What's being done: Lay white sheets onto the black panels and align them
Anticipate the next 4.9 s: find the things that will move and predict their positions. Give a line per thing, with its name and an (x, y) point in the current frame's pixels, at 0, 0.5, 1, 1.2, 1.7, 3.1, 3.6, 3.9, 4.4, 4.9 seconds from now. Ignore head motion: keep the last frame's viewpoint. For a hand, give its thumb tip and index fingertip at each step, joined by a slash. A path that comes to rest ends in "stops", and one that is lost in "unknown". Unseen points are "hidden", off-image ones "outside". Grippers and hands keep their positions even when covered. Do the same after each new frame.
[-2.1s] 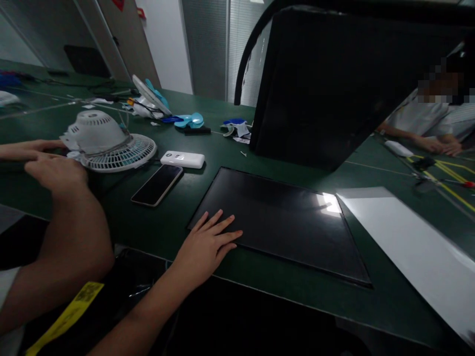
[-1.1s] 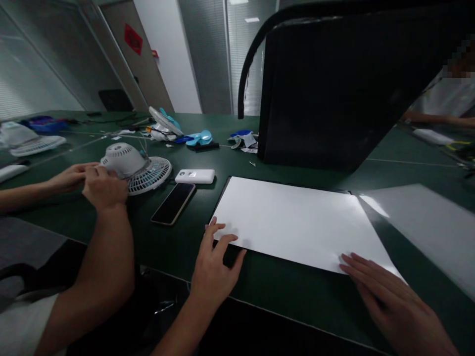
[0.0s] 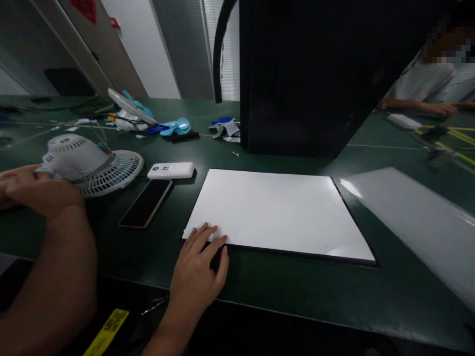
clear glossy film sheet: (416, 222) (340, 212) (306, 208) (298, 206) (291, 210) (278, 213) (278, 213) (278, 213) hidden hidden
translucent glossy film sheet: hidden hidden (460, 223) (460, 223) (460, 223) (460, 223) (460, 223) (342, 218) (276, 215) (277, 210)
left hand: (222, 248)/(229, 238) (223, 249)/(227, 239) (221, 248)/(228, 240) (221, 247)/(228, 238) (216, 247)/(224, 239) (221, 246)/(225, 235) (219, 246)/(225, 236) (218, 247)/(222, 233) (217, 247)/(216, 227) (219, 245)/(221, 230)

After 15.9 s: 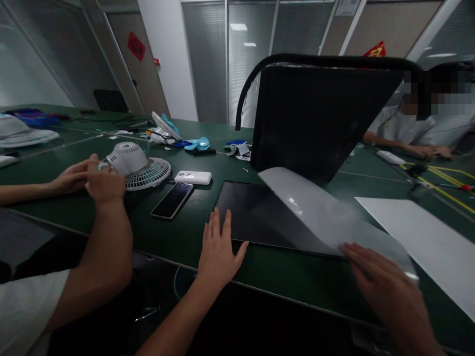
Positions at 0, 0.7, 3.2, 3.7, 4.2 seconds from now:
frosted gray-white sheet: (330, 218) (283, 213) (283, 218) (283, 218) hidden
left hand: (242, 238)/(229, 212) (235, 238)/(235, 220) (241, 240)/(239, 227) (240, 240)/(238, 227) (236, 237)/(226, 209)
right hand: (347, 257)/(329, 247) (317, 255)/(308, 241) unknown

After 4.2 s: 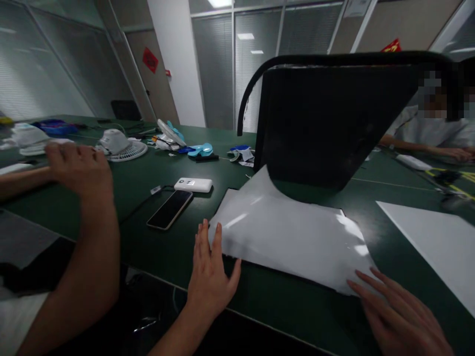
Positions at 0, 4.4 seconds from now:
opaque white sheet: (438, 242) (283, 231)
left hand: (233, 254)/(221, 224) (231, 258)/(237, 243)

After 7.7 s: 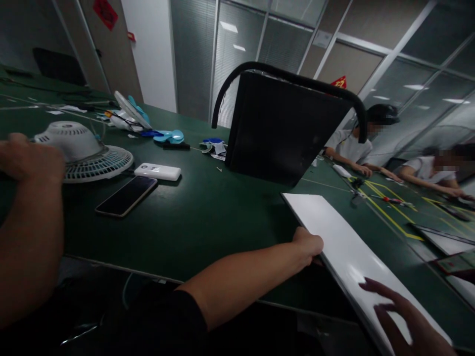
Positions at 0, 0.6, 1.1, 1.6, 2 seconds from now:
black flat panel: hidden (324, 277) (267, 242) (257, 213) (257, 211)
opaque white sheet: (349, 257) (378, 254) (367, 236) stops
left hand: (327, 244)/(321, 239) (319, 232)/(314, 235) (233, 226)/(232, 220) (248, 236)/(247, 238) (241, 218)/(237, 205)
right hand: (367, 306)/(359, 279) (333, 252)/(327, 240) (342, 244)/(338, 235) (340, 242)/(335, 231) (340, 241)/(343, 228)

